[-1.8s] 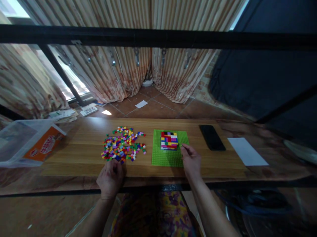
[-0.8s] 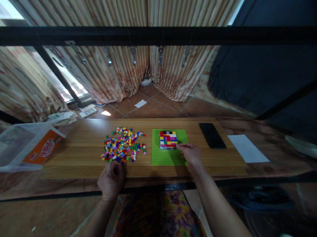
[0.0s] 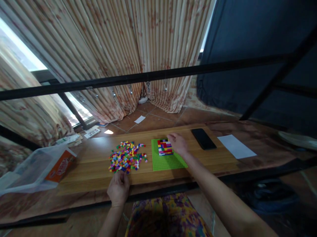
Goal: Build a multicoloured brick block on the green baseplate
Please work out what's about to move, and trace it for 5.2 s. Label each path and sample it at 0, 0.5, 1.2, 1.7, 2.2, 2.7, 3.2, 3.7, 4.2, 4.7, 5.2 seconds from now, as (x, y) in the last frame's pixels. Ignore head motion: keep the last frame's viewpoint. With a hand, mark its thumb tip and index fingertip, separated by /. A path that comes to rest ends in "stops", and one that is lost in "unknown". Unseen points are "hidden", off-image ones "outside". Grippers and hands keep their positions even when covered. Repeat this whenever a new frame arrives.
left hand: (124, 174)/(124, 177) (124, 176)/(125, 179) (125, 177)/(126, 179) (125, 176)/(126, 178) (124, 176)/(125, 178) (157, 145)/(155, 140) (165, 148)/(164, 141) (148, 165)/(147, 156) (131, 175)/(115, 167) (135, 166)/(117, 159) (114, 159)/(110, 153)
right hand: (167, 136)/(168, 136) (155, 146)/(157, 146) (157, 147)/(160, 149) (157, 146)/(159, 149) (173, 135)/(171, 138) (170, 136)/(165, 138) (167, 144)/(164, 141) (167, 143)/(165, 142) (143, 157)/(142, 158) (138, 155)/(136, 155) (142, 151)/(141, 150)

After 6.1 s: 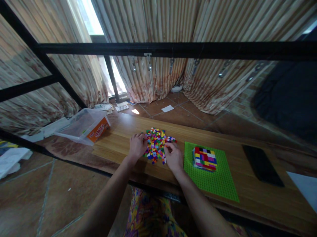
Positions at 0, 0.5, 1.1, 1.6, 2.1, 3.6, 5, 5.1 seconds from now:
light blue brick: hidden hidden (169, 153) (178, 161) (170, 170) (157, 164) (205, 148) (204, 148)
small orange brick: hidden hidden hidden (184, 161) (173, 170) hidden hidden hidden
left hand: (146, 141)/(148, 140) (148, 140)/(151, 140) (169, 153)/(170, 150) (181, 164)/(179, 157) (173, 174)/(173, 169) (161, 166)/(156, 164) (190, 153)/(192, 145) (191, 151)/(193, 145)
right hand: (165, 147)/(163, 146) (167, 148)/(164, 145) (172, 155)/(171, 152) (183, 165)/(181, 161) (173, 174)/(171, 172) (171, 151)/(167, 151) (208, 149)/(205, 146) (207, 148)/(204, 146)

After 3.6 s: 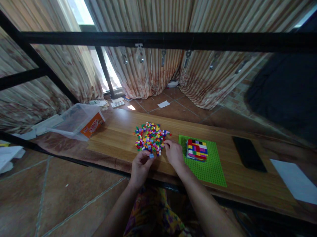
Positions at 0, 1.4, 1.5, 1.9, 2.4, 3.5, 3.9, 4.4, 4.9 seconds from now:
light blue brick: (152, 156) (198, 140) (197, 140) (190, 139) stops
left hand: (155, 158)/(150, 156) (183, 145)/(185, 138) (183, 144)/(186, 137) (185, 145)/(187, 136) (188, 147)/(190, 135) (127, 140)/(127, 132) (125, 138)/(126, 133) (126, 138)/(127, 134) (125, 138)/(127, 135)
right hand: (165, 144)/(161, 144) (199, 141)/(197, 139) (199, 141)/(196, 139) (192, 140)/(190, 138) (192, 141)/(188, 139) (185, 139)/(179, 137) (168, 135)/(166, 134) (164, 134)/(161, 134) (156, 128)/(159, 129)

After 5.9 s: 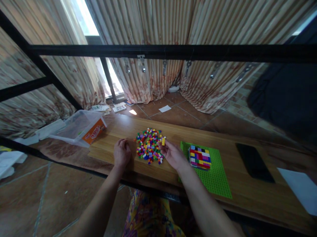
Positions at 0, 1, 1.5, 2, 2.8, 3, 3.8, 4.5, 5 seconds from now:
long yellow brick: (163, 141) (199, 154) (219, 153) (216, 151) (205, 146) (199, 147) stops
right hand: (164, 140)/(163, 142) (201, 156)/(198, 153) (215, 153)/(214, 152) (214, 153)/(212, 151) (207, 148)/(204, 145) (201, 147)/(197, 146) (198, 148)/(195, 147) (198, 148)/(194, 147) (203, 146)/(197, 146)

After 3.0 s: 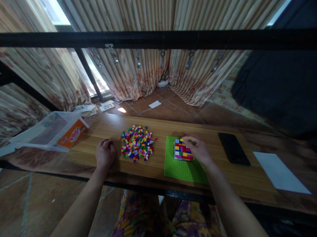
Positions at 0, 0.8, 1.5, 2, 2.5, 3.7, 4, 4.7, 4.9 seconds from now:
small red brick: hidden hidden hidden hidden hidden hidden hidden (131, 147) (138, 148)
left hand: (112, 144)/(113, 142) (112, 144)/(114, 142) (112, 144)/(113, 142) (112, 144)/(114, 142) (112, 144)/(114, 142) (111, 145)/(115, 142) (112, 145)/(116, 142) (136, 148)/(137, 151) (138, 148)/(138, 152)
right hand: (184, 140)/(182, 139) (182, 141)/(180, 141) (182, 141)/(180, 141) (186, 139)/(182, 140) (185, 140)/(182, 141) (135, 136)/(129, 136) (130, 138)/(127, 141) (136, 147)/(133, 144) (139, 146)/(139, 149)

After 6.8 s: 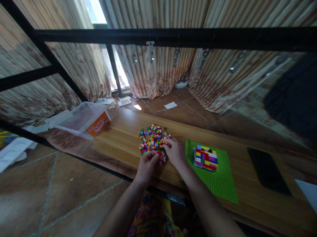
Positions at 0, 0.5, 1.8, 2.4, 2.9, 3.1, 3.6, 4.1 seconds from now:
small red brick: (159, 153) (161, 155) (204, 148) stops
left hand: (162, 154)/(160, 157) (164, 155)/(163, 158) (191, 153)/(197, 145) (193, 158)/(202, 147) (196, 157)/(202, 148) (189, 159)/(198, 147) (135, 142)/(133, 133) (133, 140)/(131, 134)
right hand: (165, 144)/(162, 142) (164, 157)/(159, 153) (206, 148)/(200, 149) (206, 148)/(201, 151) (213, 148)/(206, 146) (223, 150)/(216, 147) (215, 147)/(212, 145) (206, 146)/(201, 146)

